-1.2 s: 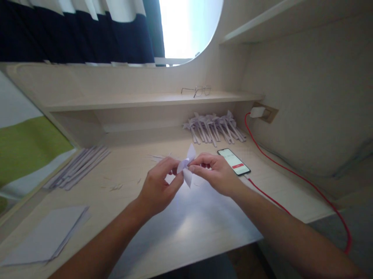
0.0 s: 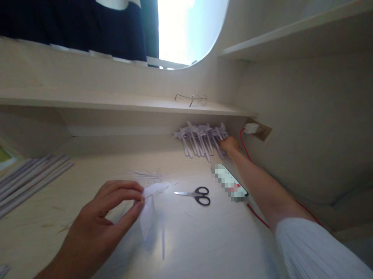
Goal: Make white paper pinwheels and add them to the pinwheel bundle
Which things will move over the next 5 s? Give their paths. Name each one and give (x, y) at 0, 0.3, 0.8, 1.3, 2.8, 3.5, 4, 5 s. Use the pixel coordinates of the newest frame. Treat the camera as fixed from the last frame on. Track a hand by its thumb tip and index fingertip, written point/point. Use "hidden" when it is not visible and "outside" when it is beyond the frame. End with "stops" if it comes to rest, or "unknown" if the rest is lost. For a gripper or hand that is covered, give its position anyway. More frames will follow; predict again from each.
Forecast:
white paper pinwheel head: (150, 201) (138, 213) (147, 215) (144, 220) (152, 219) (148, 224) (152, 240) (148, 263)
rolled white paper stick: hidden (190, 162) (171, 188) (157, 190) hidden (135, 222) (141, 241) (128, 272)
left hand: (143, 205)/(143, 204) (133, 207)/(135, 209) (140, 216)/(141, 215) (139, 219)/(141, 219) unknown
right hand: (219, 141)/(222, 140) (194, 175)/(196, 173) (155, 216)/(157, 214) (151, 217)/(152, 228) (156, 222)/(155, 226) (160, 225)/(161, 234) (163, 239)/(164, 253) (159, 263)/outside

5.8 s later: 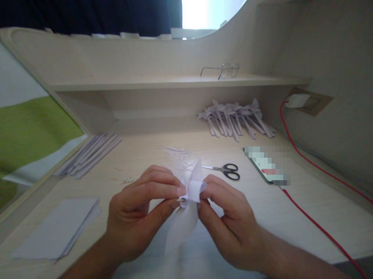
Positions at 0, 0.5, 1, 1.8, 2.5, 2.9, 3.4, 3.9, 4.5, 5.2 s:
white paper pinwheel head: (190, 200) (190, 196) (158, 143) (229, 105) hidden hidden hidden hidden hidden hidden
rolled white paper stick: (183, 201) (186, 190) (177, 199) (242, 132) hidden hidden hidden hidden hidden hidden
left hand: (183, 201)/(191, 197) (177, 195)/(186, 188) (168, 162)/(165, 155) (192, 172)/(186, 163) (186, 171)/(184, 162) (182, 174)/(183, 168) (61, 255)/(67, 230) (47, 259)/(54, 248) (47, 257)/(57, 244) (50, 255)/(59, 240)
right hand: (199, 202)/(195, 215) (195, 195)/(194, 208) (189, 177)/(191, 179) (243, 144)/(242, 150) unknown

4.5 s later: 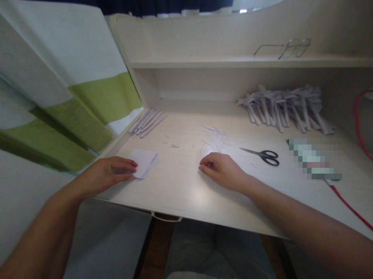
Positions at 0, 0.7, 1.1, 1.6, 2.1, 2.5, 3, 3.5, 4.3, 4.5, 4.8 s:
white paper square: (142, 163) (142, 163) (142, 161) (142, 162) (142, 161) (142, 162) (139, 159) (144, 159) (149, 162) (151, 162) (147, 153)
left hand: (135, 175)/(136, 171) (136, 175)/(135, 170) (136, 172)/(137, 168) (135, 172)/(136, 168) (136, 173)/(136, 168) (134, 174)/(136, 169) (130, 159)/(130, 158) (145, 165)/(144, 161) (155, 160)/(157, 162) (156, 150)/(156, 152) (148, 133)/(148, 134)

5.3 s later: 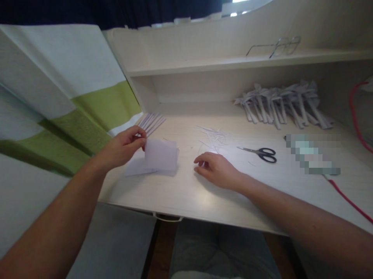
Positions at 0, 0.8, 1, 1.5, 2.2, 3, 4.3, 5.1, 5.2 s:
white paper square: (160, 156) (223, 185) (243, 198) (245, 200) (239, 197) (237, 198) (239, 195) (244, 194) (247, 192)
left hand: (148, 141)/(147, 141) (200, 181)/(204, 167) (222, 195)/(230, 196) (236, 209)/(241, 210) (234, 204)/(228, 210) (228, 203)/(226, 209) (230, 206)/(241, 199) stops
right hand: (197, 168)/(194, 164) (232, 172)/(228, 162) (249, 184)/(245, 181) (258, 209)/(254, 211) (243, 189)/(243, 192) (242, 187)/(244, 191) (243, 187)/(243, 189) (246, 203)/(244, 188) (240, 233)/(240, 199)

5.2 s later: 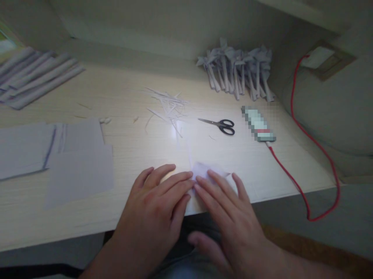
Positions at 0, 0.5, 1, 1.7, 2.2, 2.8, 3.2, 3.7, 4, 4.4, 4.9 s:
white paper square: (205, 175) (201, 180) (209, 183) (218, 189) (212, 190) (209, 189) (209, 191) (209, 191) (210, 190) stops
left hand: (185, 193)/(198, 184) (190, 198)/(190, 180) (205, 205)/(205, 211) (208, 210)/(211, 211) (200, 198)/(201, 205) (197, 196)/(198, 205) (198, 198)/(200, 202) (192, 200)/(202, 199) (195, 210)/(208, 206) (195, 207)/(204, 205) (200, 200)/(202, 209)
right hand: (195, 227)/(198, 186) (223, 204)/(226, 179) (224, 204)/(217, 204) (227, 198)/(229, 202) (217, 180)/(218, 184) (217, 181)/(216, 181) (217, 180)/(216, 181) (217, 181)/(217, 181) (216, 181)/(216, 181) (224, 190)/(222, 188) (217, 183)/(219, 186)

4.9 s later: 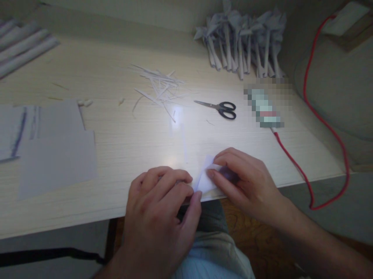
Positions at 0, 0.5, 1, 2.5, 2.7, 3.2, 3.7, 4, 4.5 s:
white paper square: (206, 177) (204, 178) (204, 177) (219, 175) (222, 177) (186, 146) (166, 67) (164, 70) (170, 104)
left hand: (194, 190)/(196, 200) (194, 186)/(196, 192) (193, 185)/(195, 191) (198, 189)/(209, 183) (201, 202)/(210, 188) unknown
right hand: (213, 172)/(216, 175) (212, 171)/(214, 174) (212, 171)/(216, 174) (229, 213)/(237, 181) (234, 199)/(240, 174) (224, 151)/(201, 145) (211, 80)/(203, 16) (192, 58)/(189, 66) (190, 93)/(176, 82)

